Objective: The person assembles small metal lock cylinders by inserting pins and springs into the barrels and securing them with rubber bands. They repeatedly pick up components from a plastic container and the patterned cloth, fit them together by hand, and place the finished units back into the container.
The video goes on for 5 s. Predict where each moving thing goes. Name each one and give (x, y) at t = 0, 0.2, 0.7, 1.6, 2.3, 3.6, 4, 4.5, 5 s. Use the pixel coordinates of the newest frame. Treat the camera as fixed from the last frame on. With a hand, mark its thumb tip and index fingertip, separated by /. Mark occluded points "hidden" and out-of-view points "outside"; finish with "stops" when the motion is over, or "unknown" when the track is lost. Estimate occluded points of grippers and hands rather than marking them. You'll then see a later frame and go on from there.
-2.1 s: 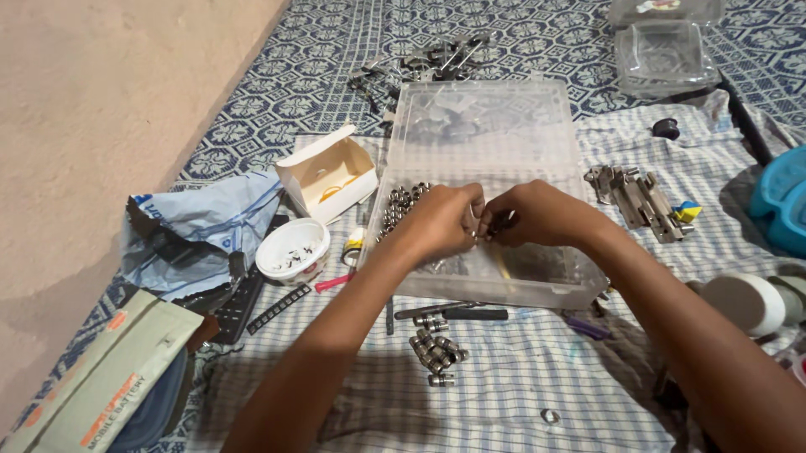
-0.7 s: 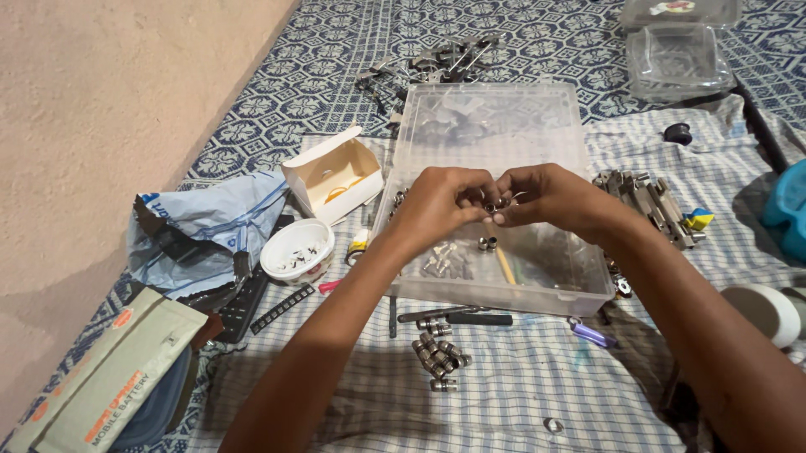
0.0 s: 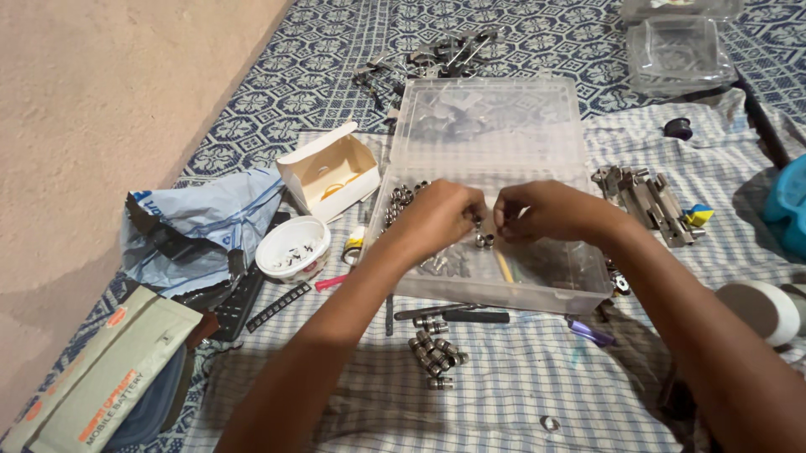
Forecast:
small metal lock barrel: (477, 223) (484, 234) (488, 235) stops
left hand: (468, 223)/(479, 215) (474, 232)/(488, 222) (484, 250)/(486, 211) (456, 243)/(460, 242) (478, 246)/(486, 208) (481, 263)/(489, 250) (478, 261)/(500, 212) (474, 248)/(479, 209) (465, 241)/(467, 220)
right hand: (509, 236)/(506, 230) (506, 235)/(503, 225) (509, 234)/(502, 219) (509, 236)/(500, 224) (511, 245)/(512, 231) (523, 222)/(510, 191) (521, 228)/(511, 199) (519, 238)/(506, 218) (522, 230)/(510, 216)

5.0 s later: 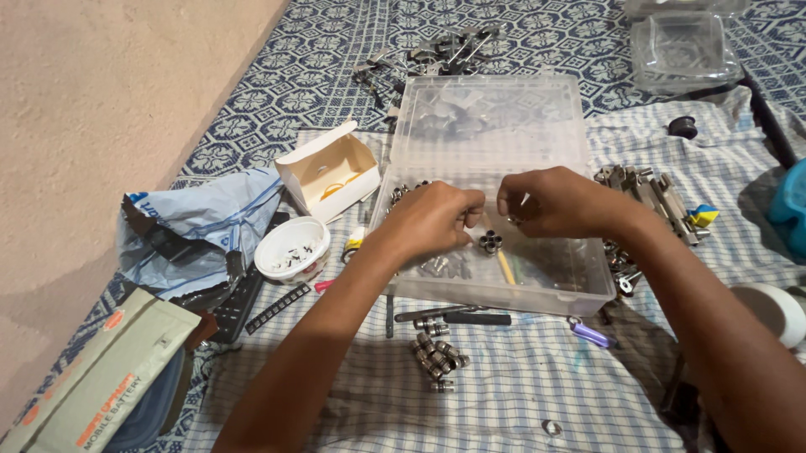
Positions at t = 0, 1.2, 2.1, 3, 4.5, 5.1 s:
small metal lock barrel: hidden hidden hidden hidden (467, 199) (472, 225)
left hand: (465, 240)/(467, 218) (476, 251)/(482, 216) (428, 238)/(438, 212) (432, 242)/(440, 211) (471, 216)/(481, 201) (463, 233)/(477, 221)
right hand: (523, 228)/(512, 214) (514, 243)/(501, 223) (456, 332)/(420, 319) (433, 332)/(397, 316) (529, 216)/(517, 197) (519, 241)/(516, 221)

